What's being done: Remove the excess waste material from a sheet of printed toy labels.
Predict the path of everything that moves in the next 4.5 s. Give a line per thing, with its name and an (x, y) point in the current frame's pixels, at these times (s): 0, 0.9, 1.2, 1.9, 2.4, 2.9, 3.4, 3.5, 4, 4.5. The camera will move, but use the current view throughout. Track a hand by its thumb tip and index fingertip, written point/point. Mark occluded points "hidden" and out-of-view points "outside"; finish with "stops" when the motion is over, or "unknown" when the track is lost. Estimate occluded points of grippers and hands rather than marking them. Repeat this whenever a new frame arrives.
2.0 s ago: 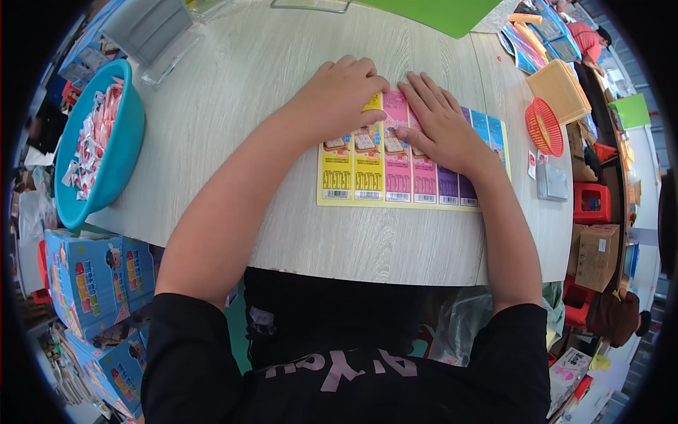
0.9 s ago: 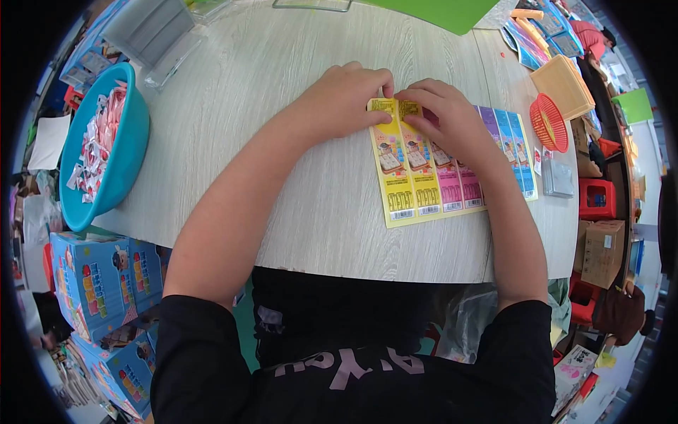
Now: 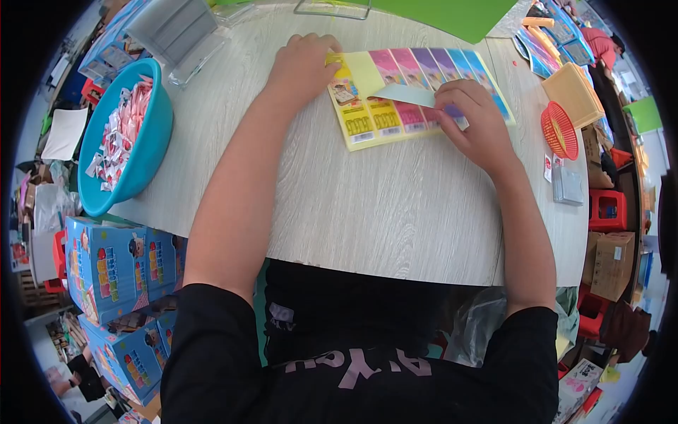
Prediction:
sheet of colorful toy labels: (420, 93) (460, 165) (465, 164) (467, 166) (471, 164) stops
left hand: (338, 68)/(338, 56) (389, 112)/(403, 78) (388, 106)/(399, 70) (393, 111)/(399, 81) (391, 118)/(403, 96) (394, 124)/(407, 103) (403, 122)/(409, 93) (404, 126)/(409, 97) (409, 127)/(410, 97) (409, 135)/(408, 97)
right hand: (441, 114)/(443, 105) (415, 133)/(410, 94) (404, 153)/(406, 99) (393, 157)/(398, 101) (390, 155)/(399, 106) (401, 141)/(408, 107) (419, 126)/(419, 91) (417, 126)/(416, 92) (431, 109)/(419, 94) (427, 108)/(417, 95)

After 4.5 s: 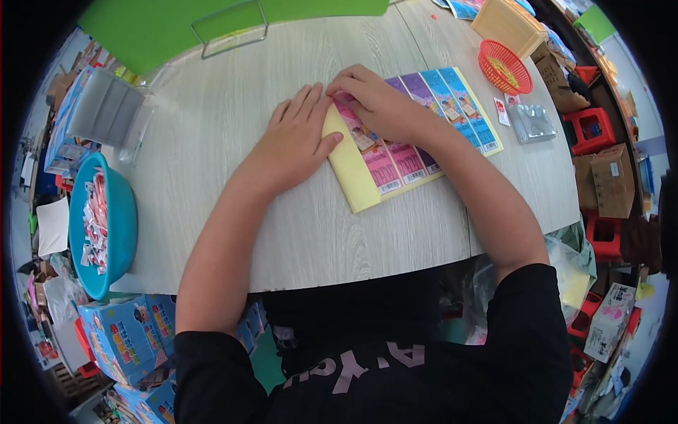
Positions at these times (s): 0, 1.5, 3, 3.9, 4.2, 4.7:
sheet of colorful toy labels: (413, 136) (408, 136) (331, 169) (350, 180) (349, 180) (340, 187)
left hand: (336, 133)/(325, 96) (331, 155)/(315, 111) (328, 280)/(328, 245) (322, 257)/(321, 241) (318, 257)/(318, 239) (328, 277)/(323, 260)
right hand: (346, 99)/(332, 91) (323, 116)/(315, 87) (345, 240)/(321, 203) (398, 248)/(396, 236) (396, 246)/(393, 235) (400, 249)/(390, 238)

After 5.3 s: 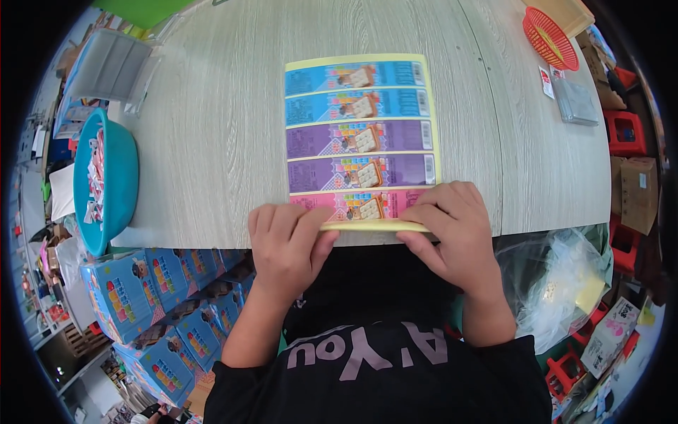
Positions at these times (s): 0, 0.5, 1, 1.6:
sheet of colorful toy labels: (360, 142) (359, 147) (357, 159) (369, 151)
left hand: (338, 230)/(324, 214) (328, 211)/(319, 193) (347, 240)/(327, 216) (344, 201)/(324, 180)
right hand: (399, 237)/(408, 213) (399, 210)/(411, 195) (400, 220)/(410, 200) (397, 203)/(414, 190)

